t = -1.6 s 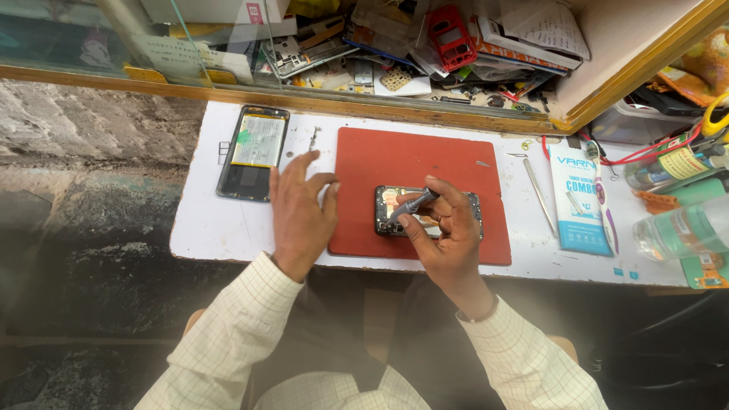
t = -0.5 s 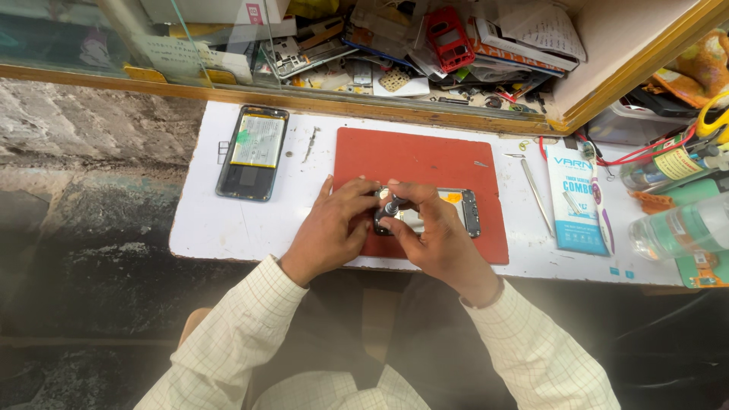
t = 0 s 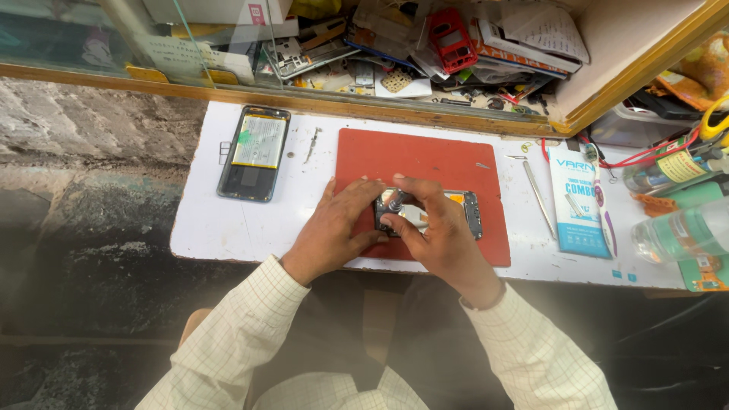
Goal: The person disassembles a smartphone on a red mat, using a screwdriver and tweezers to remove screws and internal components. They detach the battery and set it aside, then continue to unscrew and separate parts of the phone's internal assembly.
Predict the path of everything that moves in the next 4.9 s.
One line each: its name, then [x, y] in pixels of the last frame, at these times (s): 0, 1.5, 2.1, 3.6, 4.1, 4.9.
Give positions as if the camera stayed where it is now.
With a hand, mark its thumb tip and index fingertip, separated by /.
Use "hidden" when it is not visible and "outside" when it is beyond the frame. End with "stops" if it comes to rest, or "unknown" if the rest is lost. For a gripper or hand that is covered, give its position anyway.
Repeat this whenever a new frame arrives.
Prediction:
silver precision screwdriver: [393, 200] [392, 201] [393, 208] [393, 208] [391, 200] [411, 193]
left hand: [382, 242]/[381, 187] [381, 236]/[382, 184] [379, 238]/[379, 183] [380, 241]/[380, 186] [363, 233]/[380, 184] [375, 222]/[374, 207]
right hand: [383, 222]/[396, 179] [377, 226]/[391, 180] [396, 226]/[394, 192] [398, 225]/[391, 185] [384, 232]/[391, 183] [404, 207]/[430, 167]

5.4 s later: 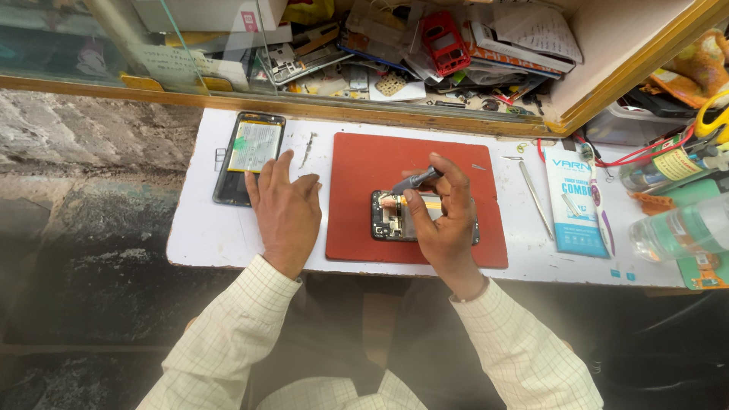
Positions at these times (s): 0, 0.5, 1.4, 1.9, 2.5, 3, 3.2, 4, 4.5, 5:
silver precision screwdriver: [413, 181] [426, 184] [414, 195] [400, 187] [388, 185] stops
left hand: [317, 188]/[316, 184] [369, 217]/[354, 164] [390, 243]/[381, 181] [388, 244]/[381, 182] [387, 239]/[378, 181] [387, 239]/[376, 177] [389, 242]/[376, 174] stops
right hand: [407, 192]/[432, 156] [420, 195]/[451, 161] [410, 206]/[436, 173] [394, 200]/[408, 159] [385, 198]/[391, 154] [385, 206]/[389, 156] [376, 196]/[392, 150] [378, 199]/[392, 149] [386, 201]/[390, 155] [394, 203]/[388, 162]

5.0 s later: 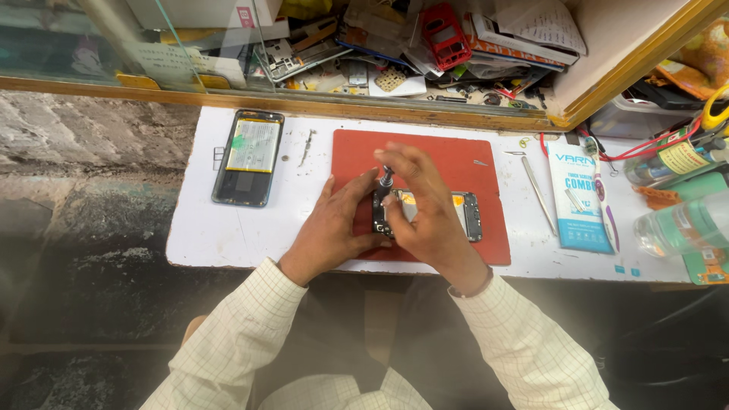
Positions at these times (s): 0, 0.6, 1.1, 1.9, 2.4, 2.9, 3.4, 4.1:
silver precision screwdriver: [386, 180] [390, 178] [401, 187] [439, 176] [435, 180] [443, 196] [427, 192] [404, 171]
left hand: [388, 245]/[374, 170] [388, 247]/[374, 172] [378, 221]/[371, 175] [335, 183]/[332, 181] [387, 224]/[362, 173] [391, 248]/[378, 178] [389, 248]/[378, 175] [391, 247]/[378, 183]
right hand: [393, 201]/[386, 160] [382, 193]/[383, 147] [399, 197]/[407, 159] [433, 183]/[463, 147] [429, 189]/[462, 152] [439, 206]/[479, 178] [421, 202]/[455, 177] [401, 179]/[409, 139]

